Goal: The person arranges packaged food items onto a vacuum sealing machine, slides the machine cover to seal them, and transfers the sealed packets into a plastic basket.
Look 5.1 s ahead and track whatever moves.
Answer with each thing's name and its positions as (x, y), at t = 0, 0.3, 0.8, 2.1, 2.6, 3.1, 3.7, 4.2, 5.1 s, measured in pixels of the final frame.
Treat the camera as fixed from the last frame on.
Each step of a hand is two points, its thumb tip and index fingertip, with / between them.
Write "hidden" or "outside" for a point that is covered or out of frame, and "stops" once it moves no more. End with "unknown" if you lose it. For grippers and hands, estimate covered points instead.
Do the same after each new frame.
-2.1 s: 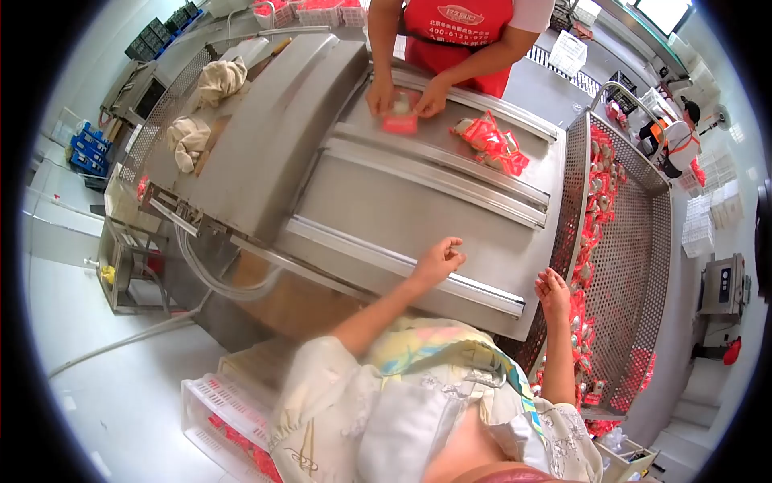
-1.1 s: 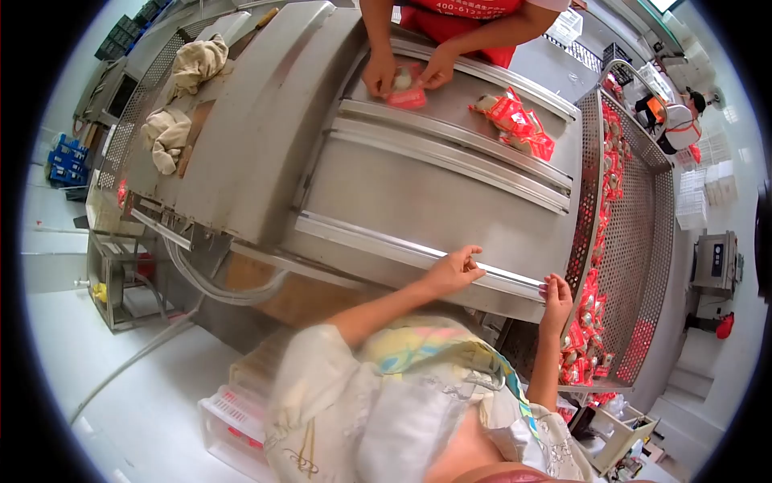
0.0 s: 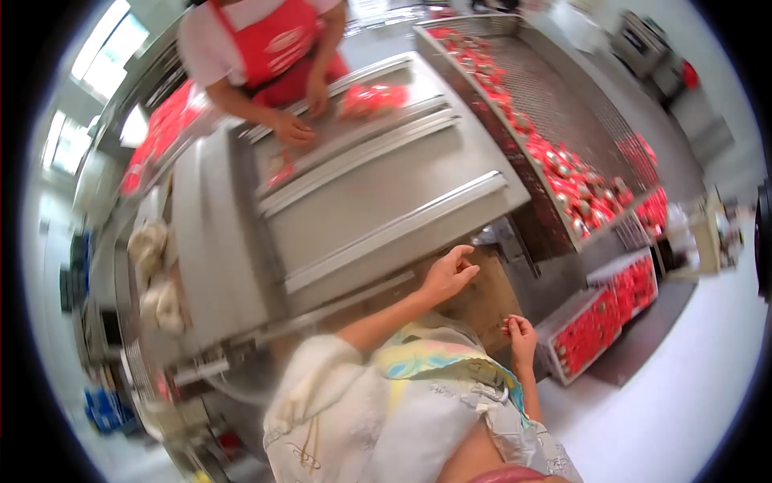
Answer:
bunch of red egg packets: hidden hidden hidden hidden hidden hidden (432, 471) outside (496, 363)
bunch of red egg packets: hidden hidden hidden hidden hidden hidden outside outside (519, 415)
left hand: (477, 269)/(471, 251) (477, 316)/(474, 318) (473, 406)/(468, 404) (417, 459)/(422, 454) (426, 461)/(427, 457) (404, 462)/(412, 458) (410, 473)/(410, 471) outside (482, 363)/(479, 358)
right hand: (513, 319)/(510, 317) (471, 366)/(469, 364) (454, 444)/(459, 440) (376, 476)/(380, 479) outside outside outside outside (515, 431)/(522, 430)

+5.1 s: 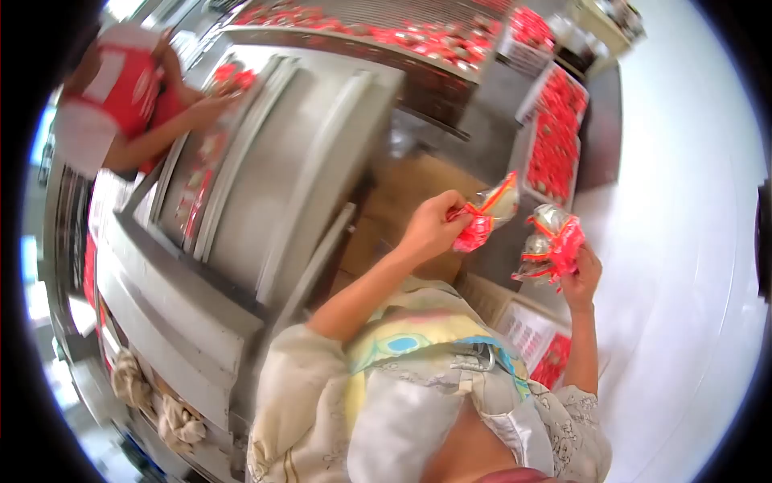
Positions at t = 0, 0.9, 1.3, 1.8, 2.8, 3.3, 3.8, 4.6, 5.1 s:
bunch of red egg packets: (485, 214) (266, 170) (250, 156) (242, 171) hidden hidden hidden hidden hidden
bunch of red egg packets: (551, 245) (274, 111) (262, 96) (267, 122) stops
red and clear egg packet: hidden hidden hidden (225, 203) (218, 231) (225, 247) (218, 237) (209, 244) (209, 244)
left hand: (469, 218)/(462, 216) (247, 171)/(245, 178) (225, 160)/(213, 172) (236, 193)/(212, 207) (211, 237)/(214, 237) (210, 258)/(221, 257) (205, 251)/(214, 253) (232, 192)/(229, 195) (239, 194)/(243, 196)
right hand: (561, 260)/(567, 252) (274, 113)/(266, 113) (264, 99)/(252, 77) (246, 98)/(243, 86) (215, 228)/(220, 228) (218, 232)/(229, 229) (216, 222)/(221, 224) (201, 170)/(204, 169) (219, 180)/(228, 176)

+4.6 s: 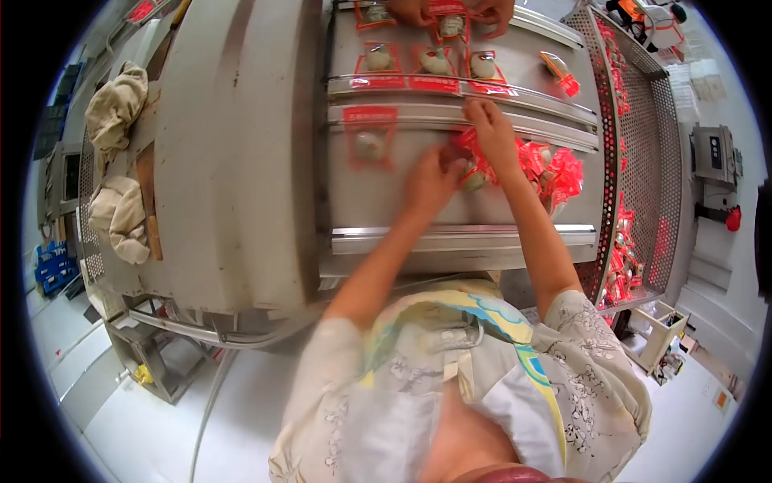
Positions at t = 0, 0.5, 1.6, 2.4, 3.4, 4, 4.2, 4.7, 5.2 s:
red and clear egg packet: (473, 165) (454, 173) (437, 155) (430, 136) stops
red and clear egg packet: (489, 161) (491, 168) (481, 201) (481, 201) (491, 190) (470, 225) (453, 231) (385, 211) (388, 212)
left hand: (457, 162)/(448, 153) (457, 172)/(450, 165) (414, 150)/(421, 153) (447, 171)/(452, 145) (479, 197)/(469, 190) (461, 221)/(464, 216) (439, 236)/(438, 227) (366, 220)/(352, 210) (363, 223)/(356, 210)
right hand: (471, 106)/(469, 101) (461, 130)/(465, 132) (449, 133)/(453, 141) (458, 124)/(464, 122) (495, 211)/(492, 214) (475, 216)/(473, 229) (456, 226)/(459, 234) (398, 214)/(407, 214) (401, 226)/(413, 222)

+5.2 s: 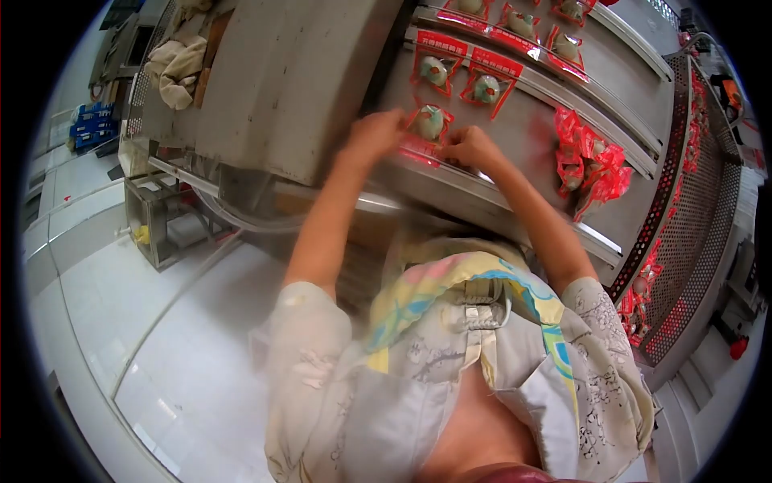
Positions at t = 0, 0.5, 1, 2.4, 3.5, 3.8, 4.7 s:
red and clear egg packet: hidden hidden hidden (518, 183) (501, 172) (489, 140) (477, 149)
left hand: (401, 135)/(399, 122) (403, 155)/(403, 150) (412, 164)/(417, 157) (506, 186)/(499, 183) (491, 170)/(483, 170) (466, 156)/(464, 141) (450, 141)/(450, 127)
right hand: (436, 151)/(449, 155) (436, 147)/(447, 154) (431, 136)/(435, 136) (524, 195)/(511, 212) (509, 186)/(506, 192) (504, 166)/(511, 175) (487, 171)/(494, 173)

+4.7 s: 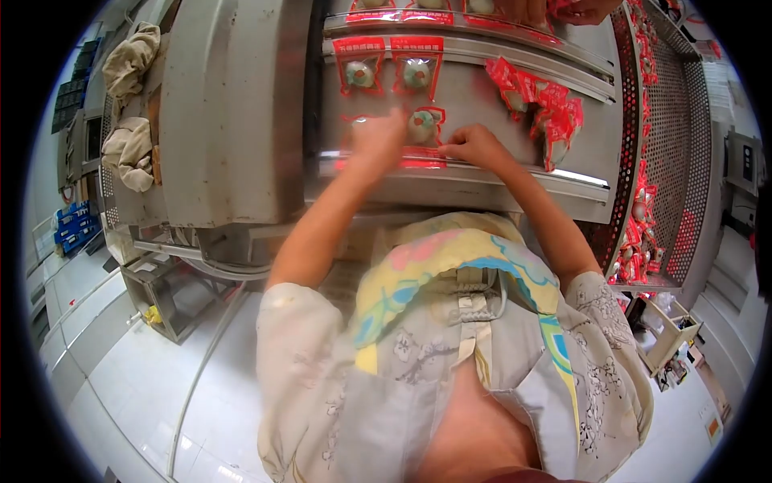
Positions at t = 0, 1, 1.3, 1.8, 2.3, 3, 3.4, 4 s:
red and clear egg packet: hidden (501, 130) (504, 139) (489, 140) (482, 129) (483, 131) (480, 138) (480, 145)
left hand: (396, 135)/(391, 123) (476, 125)/(465, 104) (490, 149)/(478, 146) (479, 152)/(471, 139) (472, 153)/(455, 129) (457, 145)/(453, 117) (454, 134)/(448, 120) (451, 159)/(454, 139)
right hand: (442, 152)/(451, 151) (509, 147)/(508, 141) (517, 159)/(514, 173) (500, 156)/(503, 165) (495, 144)/(500, 152) (498, 155)/(504, 151) (496, 157)/(502, 156) (497, 161)/(499, 151)

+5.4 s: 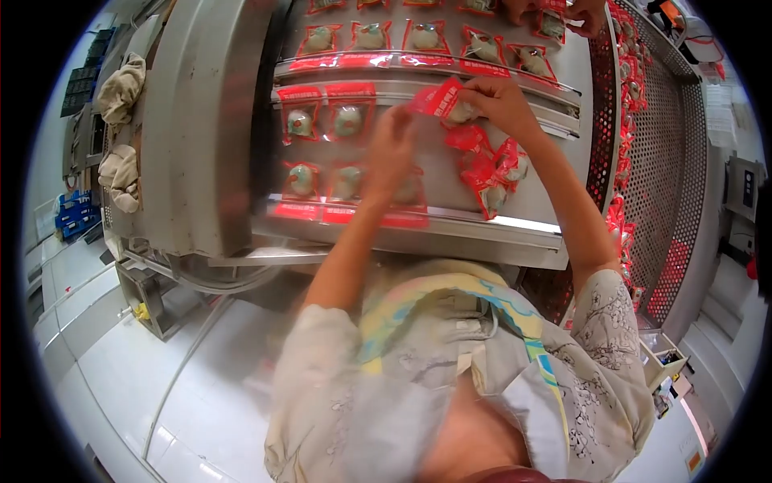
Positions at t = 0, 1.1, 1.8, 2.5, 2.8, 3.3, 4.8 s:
red and clear egg packet: (448, 105) (422, 130) (420, 115) (410, 117) stops
red and clear egg packet: hidden hidden hidden (469, 136) (480, 136) (501, 135) (474, 128)
left hand: (413, 125)/(406, 107) (395, 123)/(403, 127) (422, 151)/(415, 118) (443, 154)/(442, 125) (481, 139)/(456, 116) (496, 134)/(491, 124) (471, 157)/(486, 136)
right hand: (458, 97)/(455, 98) (433, 109)/(438, 123) (442, 109)/(442, 119) (471, 77)/(475, 75) (502, 140)/(498, 142) (518, 122)/(510, 136) (503, 106)/(508, 104)

